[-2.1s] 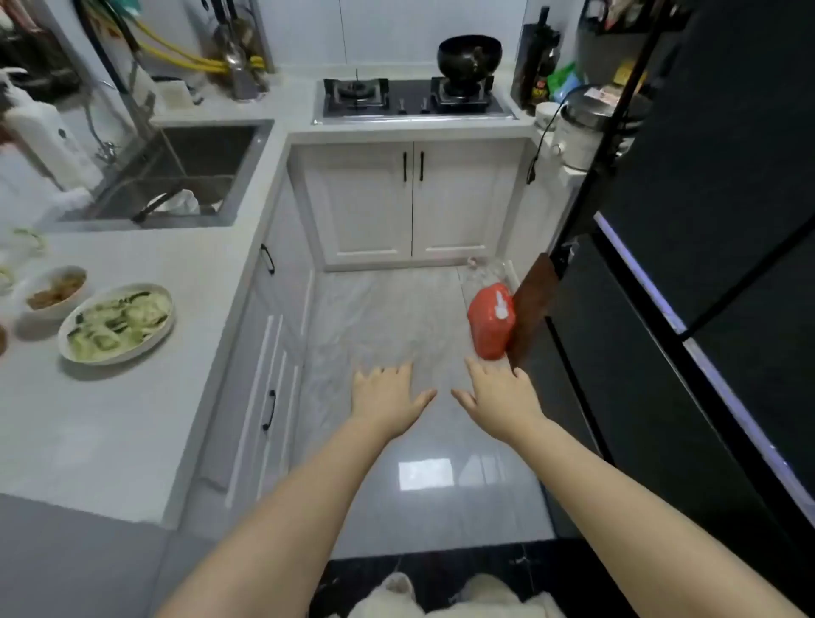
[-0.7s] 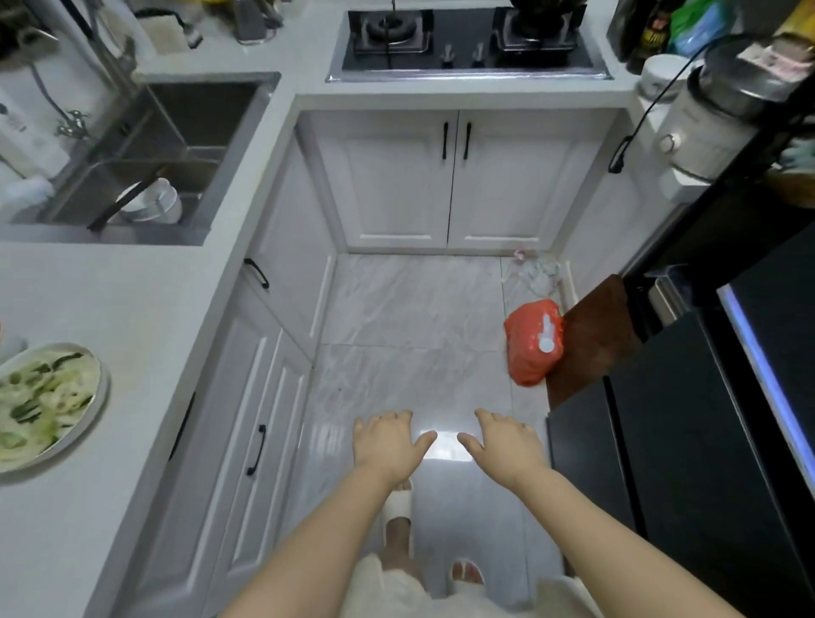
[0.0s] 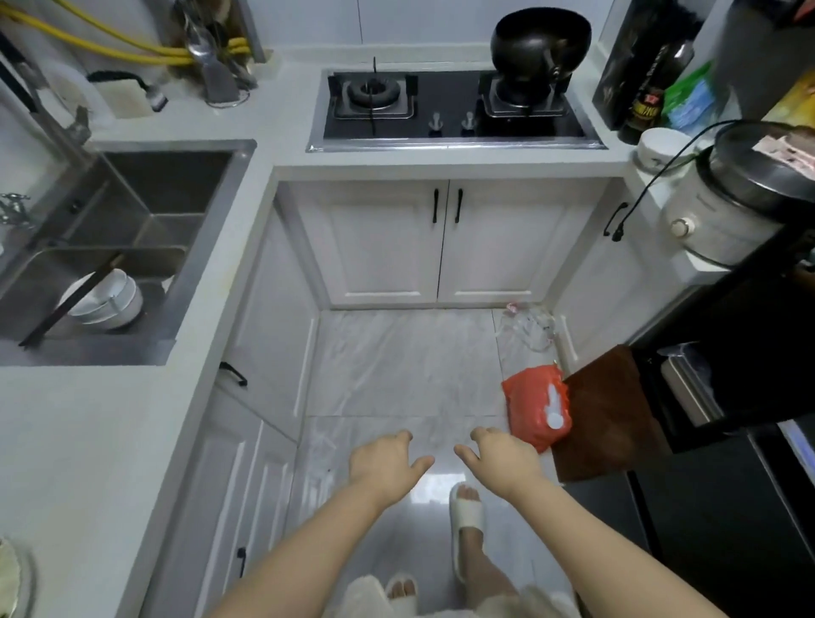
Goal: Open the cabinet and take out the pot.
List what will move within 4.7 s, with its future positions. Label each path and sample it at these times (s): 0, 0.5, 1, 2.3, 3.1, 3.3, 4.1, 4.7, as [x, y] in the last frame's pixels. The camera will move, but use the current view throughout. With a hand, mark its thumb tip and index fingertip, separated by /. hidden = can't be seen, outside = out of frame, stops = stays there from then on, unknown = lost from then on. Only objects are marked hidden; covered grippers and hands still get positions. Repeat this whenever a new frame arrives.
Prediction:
white cabinet door with black handle: [373, 245] [373, 245] [373, 245] [373, 245] [390, 241] [386, 235] [355, 241] [321, 254]
left hand: [431, 451]/[406, 428] [448, 334]/[426, 338] [402, 269]/[392, 279] [435, 185]/[429, 189] [439, 198]/[435, 203] [438, 200]/[433, 207] [391, 223]/[378, 212] [344, 262]/[331, 240]
right hand: [458, 441]/[476, 441] [468, 330]/[479, 337] [430, 270]/[436, 276] [442, 188]/[447, 195] [446, 194]/[449, 201] [443, 195]/[445, 195] [420, 237]/[419, 243] [349, 283]/[345, 274]

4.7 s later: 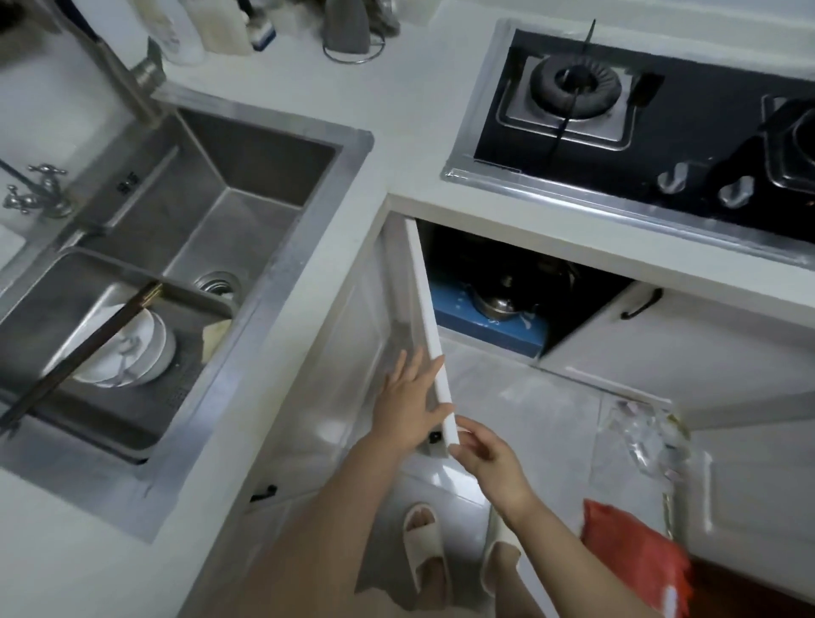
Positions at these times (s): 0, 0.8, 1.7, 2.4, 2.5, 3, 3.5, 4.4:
white cabinet door with black handle: [418, 334] [382, 317] [372, 297] [376, 334] stops
steel pot with two black handles: [499, 298] [499, 298] [499, 298] [499, 298] [499, 298] [499, 298] [500, 300] [487, 337]
glass pot lid with metal knob: [503, 285] [503, 285] [503, 285] [503, 285] [503, 285] [503, 285] [504, 288] [489, 324]
left hand: [450, 401]/[440, 350] [353, 396]/[360, 366] [333, 371]/[301, 320] [488, 335]/[464, 325] [498, 330]/[474, 323] [497, 302]/[488, 305] [484, 284]/[475, 284] [469, 327]/[461, 314]
right hand: [450, 449]/[446, 423] [374, 409]/[359, 382] [333, 343]/[344, 332] [511, 331]/[507, 335] [525, 326]/[521, 331] [518, 313]/[522, 319] [512, 300]/[529, 302] [504, 336]/[520, 324]

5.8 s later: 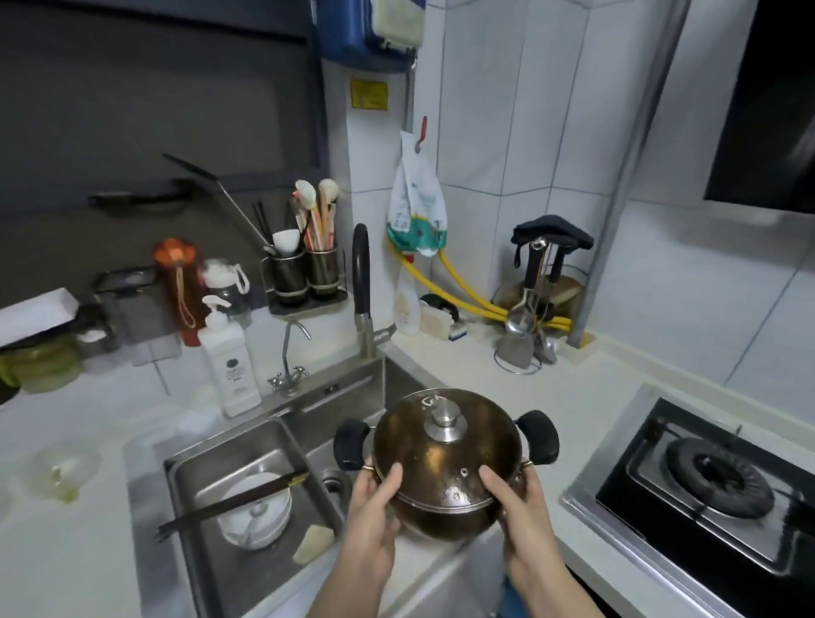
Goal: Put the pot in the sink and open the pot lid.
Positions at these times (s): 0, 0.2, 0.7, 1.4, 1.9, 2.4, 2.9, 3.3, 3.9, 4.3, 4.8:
steel pot with two black handles: [446, 471] [407, 427] [363, 404] [381, 422] [376, 442] [384, 455] [380, 448] stops
glass pot lid with metal knob: [446, 447] [407, 407] [362, 391] [381, 410] [375, 431] [383, 445] [379, 436] [380, 431] [393, 384] [433, 369] [471, 368]
left hand: [408, 473]/[396, 452] [369, 428]/[358, 407] [323, 417]/[321, 414] [353, 429]/[344, 414] [349, 446]/[341, 442] [354, 457]/[347, 453] [355, 456]/[344, 449] [354, 458]/[345, 446] [378, 405]/[361, 384] [419, 386]/[404, 361] [455, 388]/[439, 366]
right hand: [476, 476]/[494, 451] [449, 422]/[455, 420] [432, 376]/[439, 380] [432, 413]/[438, 399] [425, 431]/[433, 420] [433, 456]/[439, 441] [405, 435]/[408, 422] [377, 434]/[369, 417] [390, 377]/[389, 359] [428, 358]/[430, 343] [463, 358]/[471, 356]

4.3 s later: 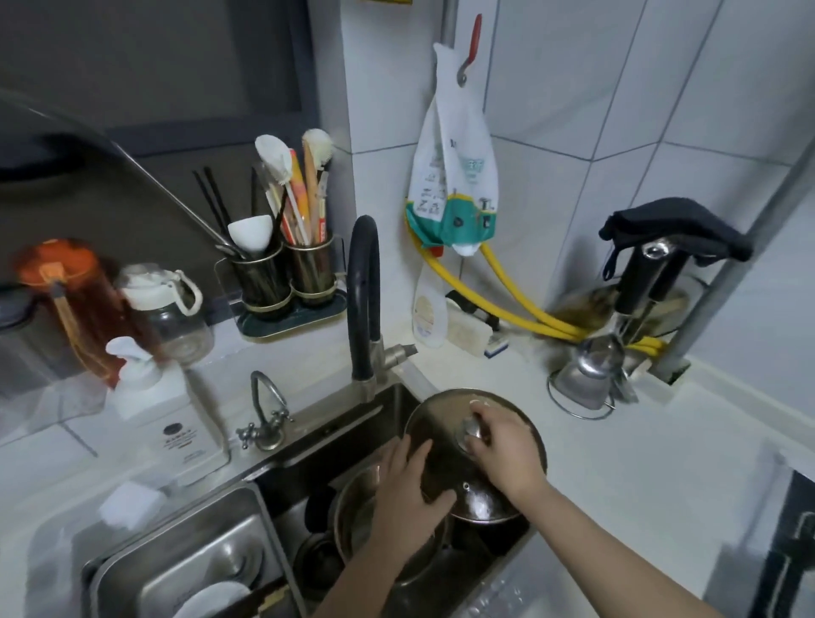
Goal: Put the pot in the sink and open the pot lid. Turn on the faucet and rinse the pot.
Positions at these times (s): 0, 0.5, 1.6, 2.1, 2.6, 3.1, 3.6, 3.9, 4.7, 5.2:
steel pot with two black handles: [382, 522] [382, 522] [382, 522] [394, 516] [395, 518] [409, 506] [394, 483] [385, 478] [367, 482] [366, 506]
glass pot lid with metal knob: [475, 455] [529, 436] stops
left hand: [454, 486]/[429, 432] [503, 466]/[479, 422] [438, 476]/[431, 460] [370, 546]/[342, 531] [347, 541]/[337, 541] [371, 500]/[360, 490] [349, 501]/[336, 485] [337, 514]/[317, 502] [317, 540]/[315, 521] [294, 516]/[284, 531]
right hand: [467, 435]/[470, 404] [517, 419]/[529, 417] [452, 412]/[452, 400] [404, 373]/[404, 348] [410, 359]/[404, 336] [412, 344]/[406, 342] [415, 343]/[410, 342] [415, 342]/[410, 342] [427, 439]/[427, 420] [443, 453]/[435, 448]

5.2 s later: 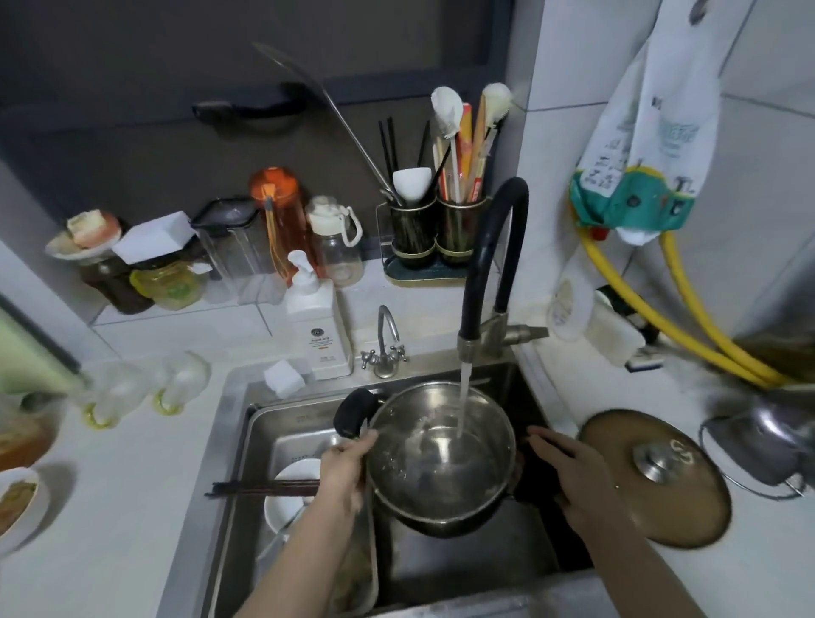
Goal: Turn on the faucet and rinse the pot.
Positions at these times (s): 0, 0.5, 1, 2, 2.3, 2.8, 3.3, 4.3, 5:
steel pot with two black handles: [441, 456] [432, 478] [440, 480] [449, 470] [453, 454] [454, 452] [459, 448] [449, 449] [434, 457]
left hand: [381, 435]/[370, 442] [339, 424]/[346, 434] [343, 438]/[351, 442] [357, 426]/[361, 439] [364, 410]/[365, 420] [365, 428]/[368, 432] [371, 432]/[373, 427] [367, 410]/[367, 387] [351, 412]/[359, 398]
right hand: [530, 443]/[524, 434] [521, 473]/[518, 465] [525, 478]/[528, 461] [542, 465]/[538, 448] [544, 454]/[543, 438] [546, 447]/[555, 432] [551, 446]/[560, 426] [539, 447]/[543, 426] [525, 446]/[531, 410]

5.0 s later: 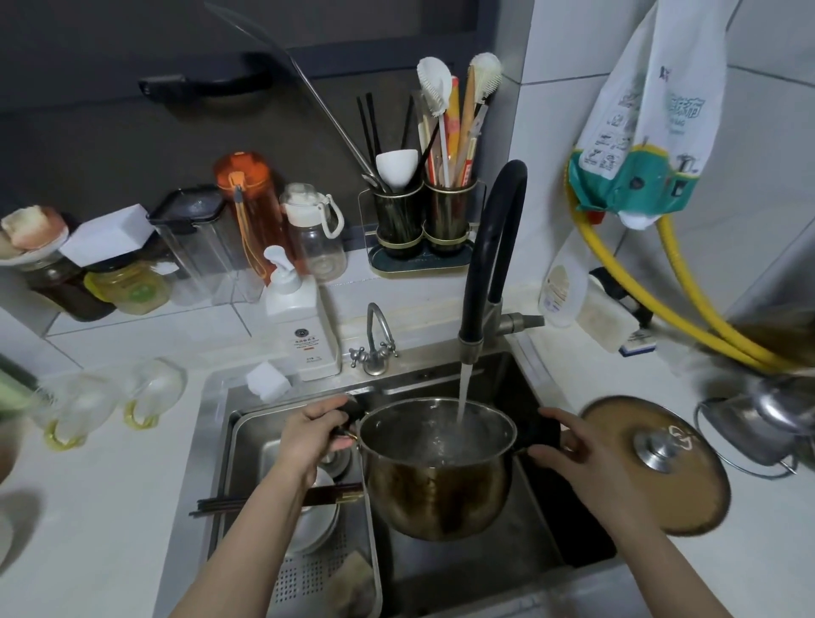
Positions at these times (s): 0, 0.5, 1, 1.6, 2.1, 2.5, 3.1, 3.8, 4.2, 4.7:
steel pot with two black handles: [437, 465] [447, 476] [450, 466] [440, 466] [450, 454] [439, 467] [463, 466] [462, 472] [483, 462] [450, 454]
left hand: [345, 420]/[352, 404] [351, 444]/[354, 443] [351, 420]/[355, 434] [344, 429]/[328, 440] [364, 403]/[353, 420] [395, 413]/[383, 413] [483, 381]/[465, 387] [468, 379]/[469, 381] [468, 376]/[457, 384] [447, 360]/[438, 380]
right hand: [532, 449]/[536, 410] [528, 402]/[532, 387] [541, 404]/[534, 399] [523, 392]/[513, 417] [521, 403]/[518, 426] [477, 404]/[470, 414] [474, 398]/[468, 389] [452, 417]/[442, 404] [444, 435]/[451, 406] [463, 407]/[455, 387]

